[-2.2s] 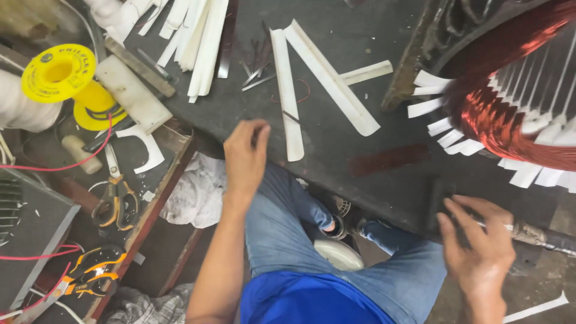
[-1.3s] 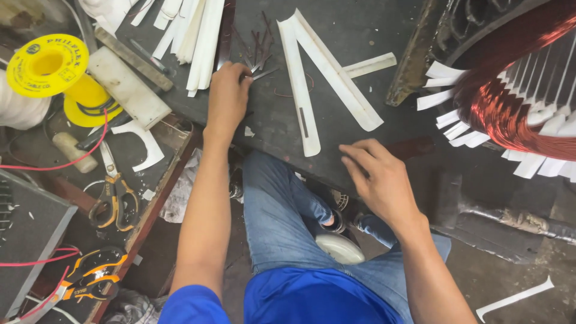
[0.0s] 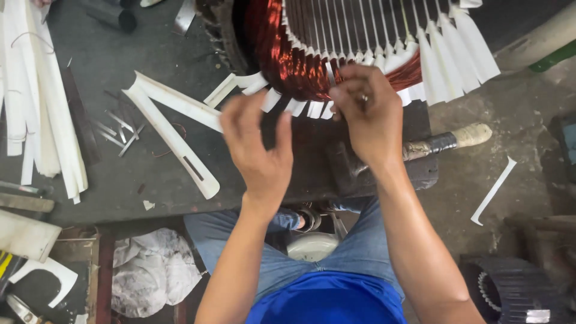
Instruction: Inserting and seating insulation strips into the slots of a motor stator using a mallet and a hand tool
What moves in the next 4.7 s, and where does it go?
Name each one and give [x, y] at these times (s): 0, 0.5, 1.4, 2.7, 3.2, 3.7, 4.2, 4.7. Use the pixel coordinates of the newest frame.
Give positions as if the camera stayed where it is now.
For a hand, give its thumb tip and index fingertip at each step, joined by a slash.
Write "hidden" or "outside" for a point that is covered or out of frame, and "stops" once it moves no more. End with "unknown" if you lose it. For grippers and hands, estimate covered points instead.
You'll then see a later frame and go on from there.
black rubber mallet with taped handle: [396, 155] [396, 155] [396, 155] [396, 155] [401, 160] [411, 220] [394, 224] [391, 224]
wide flat dark brown strip tool: [295, 144] [295, 144] [295, 144] [295, 144] [295, 144] [322, 136] [327, 121] [325, 121]
small thin brown slot wedge: [330, 75] [319, 54] hidden hidden hidden hidden hidden hidden
left hand: [286, 111]/[266, 94] [299, 77]/[248, 63] [302, 82]/[253, 67] [302, 79]/[251, 59] [297, 167]/[280, 156] [334, 149]/[331, 122] [335, 127]/[335, 102] [326, 104]/[340, 93]
right hand: [334, 92]/[340, 76] [319, 67]/[319, 53] [314, 59]/[311, 48] [309, 51]/[317, 63] [376, 176]/[378, 157] [407, 238]/[395, 208] [381, 247]/[372, 225] [376, 252]/[360, 225]

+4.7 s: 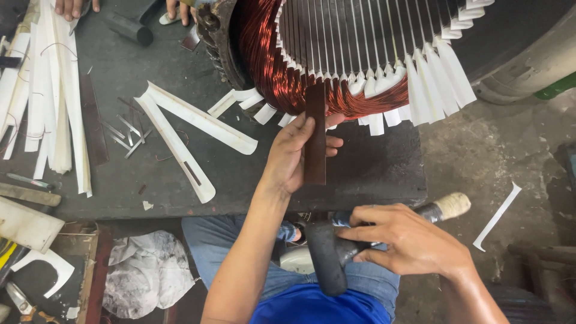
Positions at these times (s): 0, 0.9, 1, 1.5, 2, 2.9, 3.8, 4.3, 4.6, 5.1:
black rubber mallet with taped handle: [373, 237] [372, 232] [373, 232] [372, 225] [367, 209] [378, 208] [378, 202] [378, 208] [375, 209] [392, 212]
wide flat dark brown strip tool: [315, 134] [316, 127] [316, 127] [318, 123] [320, 116] [326, 114] [326, 112] [327, 107] [328, 106] [327, 123]
left hand: [312, 118]/[327, 109] [313, 111]/[328, 106] [313, 111]/[328, 106] [314, 105]/[334, 105] [312, 101]/[332, 96] [318, 98]/[337, 94] [318, 95]/[336, 91] [318, 92]/[337, 88] [318, 91]/[336, 87] [317, 108]/[333, 111]
right hand: [351, 261]/[338, 234] [352, 254]/[337, 227] [352, 252]/[336, 225] [350, 243]/[337, 215] [345, 223]/[337, 193] [355, 224]/[346, 191] [359, 213]/[350, 188] [361, 219]/[349, 193] [357, 217]/[348, 191] [367, 226]/[358, 200]

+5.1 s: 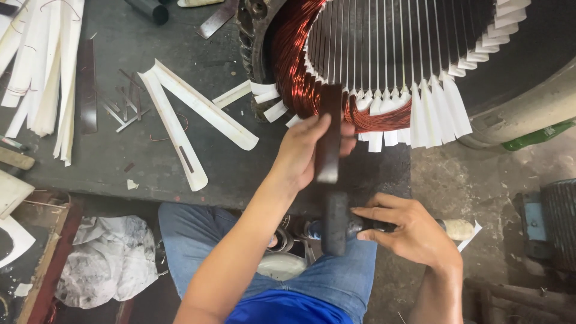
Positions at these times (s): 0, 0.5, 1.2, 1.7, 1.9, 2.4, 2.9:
black rubber mallet with taped handle: [383, 226] [377, 190] [370, 190] [382, 194] [382, 194] [364, 225] [388, 160]
wide flat dark brown strip tool: [329, 133] [293, 163] [284, 176] [284, 176] [284, 176] [278, 187] [330, 97]
left hand: [328, 117]/[341, 122] [284, 178]/[279, 154] [104, 131]/[105, 126] [182, 158]/[178, 160] [280, 233]/[265, 193] [260, 208]/[264, 197] [315, 130]/[319, 127]
right hand: [358, 236]/[351, 210] [340, 186]/[337, 174] [342, 180]/[339, 177] [358, 193]/[357, 178] [374, 214]/[380, 185] [357, 249]/[364, 235] [384, 173]/[388, 146]

